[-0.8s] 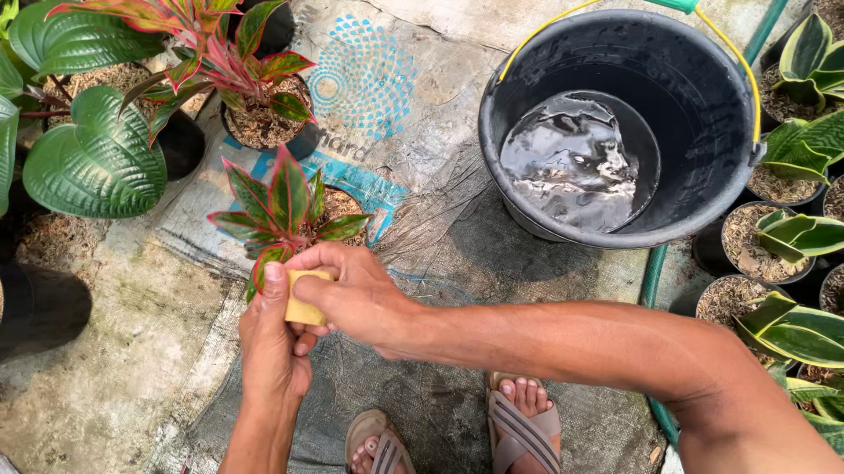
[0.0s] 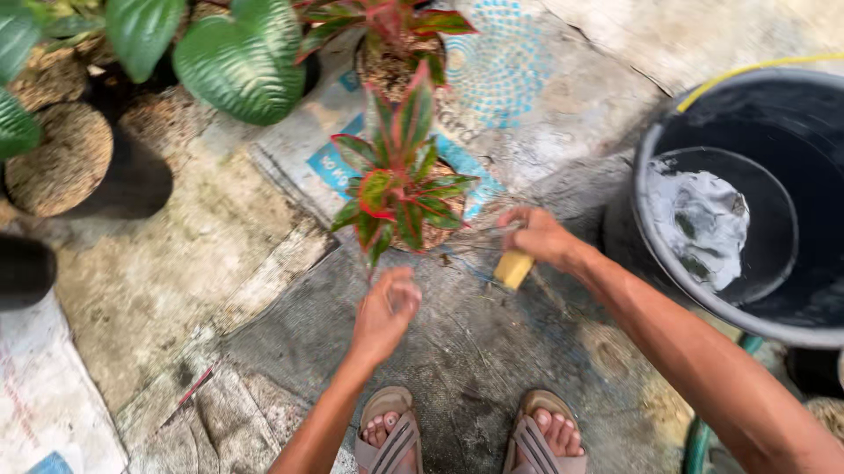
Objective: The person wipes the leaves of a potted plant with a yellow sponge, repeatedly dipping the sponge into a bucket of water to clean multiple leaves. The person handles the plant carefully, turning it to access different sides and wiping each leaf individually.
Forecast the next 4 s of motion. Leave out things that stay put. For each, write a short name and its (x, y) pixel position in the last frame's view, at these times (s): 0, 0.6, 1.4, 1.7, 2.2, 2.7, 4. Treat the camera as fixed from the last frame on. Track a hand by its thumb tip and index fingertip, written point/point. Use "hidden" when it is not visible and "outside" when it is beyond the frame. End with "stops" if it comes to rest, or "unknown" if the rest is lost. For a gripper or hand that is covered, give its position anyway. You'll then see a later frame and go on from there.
yellow sponge: (514, 267) (473, 293) (562, 219) (539, 146) (406, 246) (377, 237) (449, 252)
potted plant with red-edged leaves: (409, 195) (390, 207) (353, 231) stops
left hand: (419, 293)/(415, 276) (363, 237)/(348, 211) (395, 319)/(420, 299) (429, 200)/(454, 197) (415, 243)/(415, 227) (371, 264)/(391, 226) (414, 244)/(424, 253)
right hand: (504, 244)/(496, 227) (464, 269)/(446, 241) (570, 181)/(530, 188) (561, 170)/(546, 112) (438, 251)/(418, 244) (421, 252)/(387, 240) (444, 237)/(426, 225)

